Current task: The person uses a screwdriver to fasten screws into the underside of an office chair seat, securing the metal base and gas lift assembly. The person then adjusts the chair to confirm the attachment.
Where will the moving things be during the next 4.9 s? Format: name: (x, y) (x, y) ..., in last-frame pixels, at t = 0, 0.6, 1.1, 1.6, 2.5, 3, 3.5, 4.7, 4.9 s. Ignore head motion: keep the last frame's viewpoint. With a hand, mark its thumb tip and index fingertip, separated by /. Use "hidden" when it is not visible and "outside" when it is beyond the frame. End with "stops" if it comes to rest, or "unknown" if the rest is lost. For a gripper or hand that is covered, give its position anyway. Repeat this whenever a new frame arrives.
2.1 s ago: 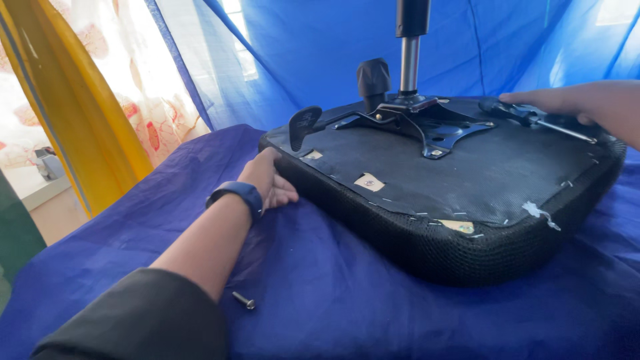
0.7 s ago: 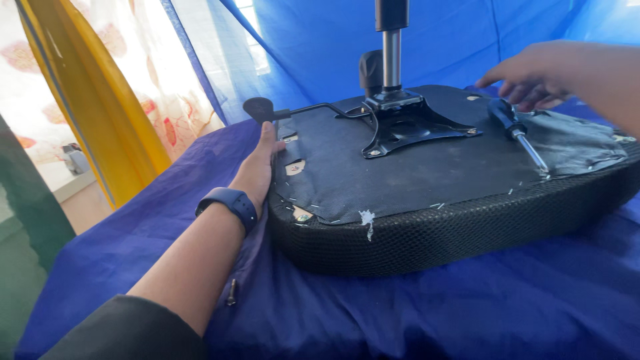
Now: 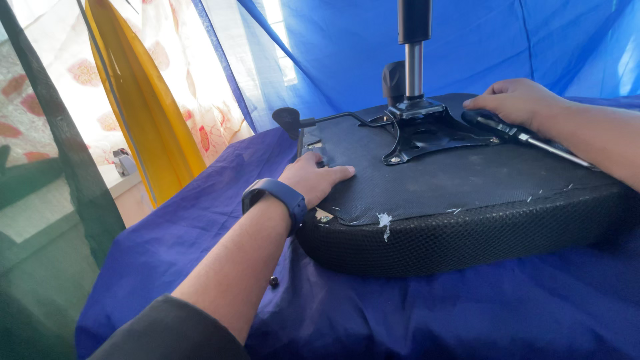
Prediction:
black-handled screwdriver: (522, 136) (533, 139) (495, 116) (487, 108) (471, 127) (535, 134) (527, 139) stops
left hand: (350, 171)/(317, 160) (350, 170)/(325, 162) (395, 152)/(381, 153) (387, 152)/(385, 152) (393, 164)/(376, 148) (353, 174)/(316, 164) (322, 170)/(320, 158) (270, 156)/(301, 170) (260, 157)/(290, 168)
right hand: (466, 106)/(481, 111) (464, 110)/(470, 118) (509, 72)/(503, 87) (521, 75)/(507, 90) (472, 97)/(477, 104) (505, 110)/(519, 106) (510, 109)/(544, 118) (511, 106)/(538, 123) (510, 109)/(530, 128)

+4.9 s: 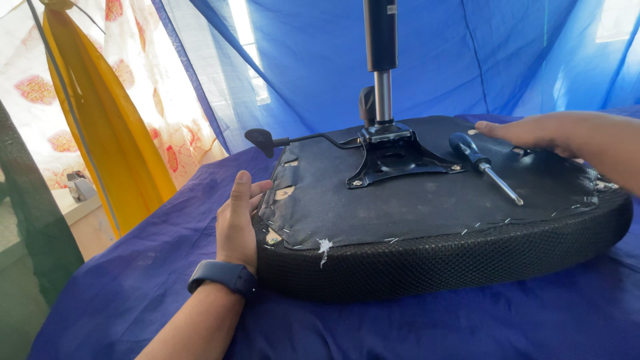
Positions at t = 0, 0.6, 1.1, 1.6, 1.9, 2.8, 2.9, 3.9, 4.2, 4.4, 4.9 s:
left hand: (238, 175)/(270, 184) (313, 172)/(306, 169) (371, 180)/(335, 173) (374, 188)/(341, 171) (371, 188)/(342, 173) (352, 156)/(310, 138) (358, 165)/(316, 148) (361, 193)/(326, 177) stops
right hand: (479, 128)/(499, 146) (443, 134)/(460, 134) (445, 134)/(452, 136) (441, 135)/(457, 125) (440, 136)/(453, 131) (443, 124)/(459, 111) (439, 126)/(447, 117) (442, 127)/(444, 146) (437, 137)/(444, 149) (442, 165)/(442, 149) (444, 168)/(443, 150)

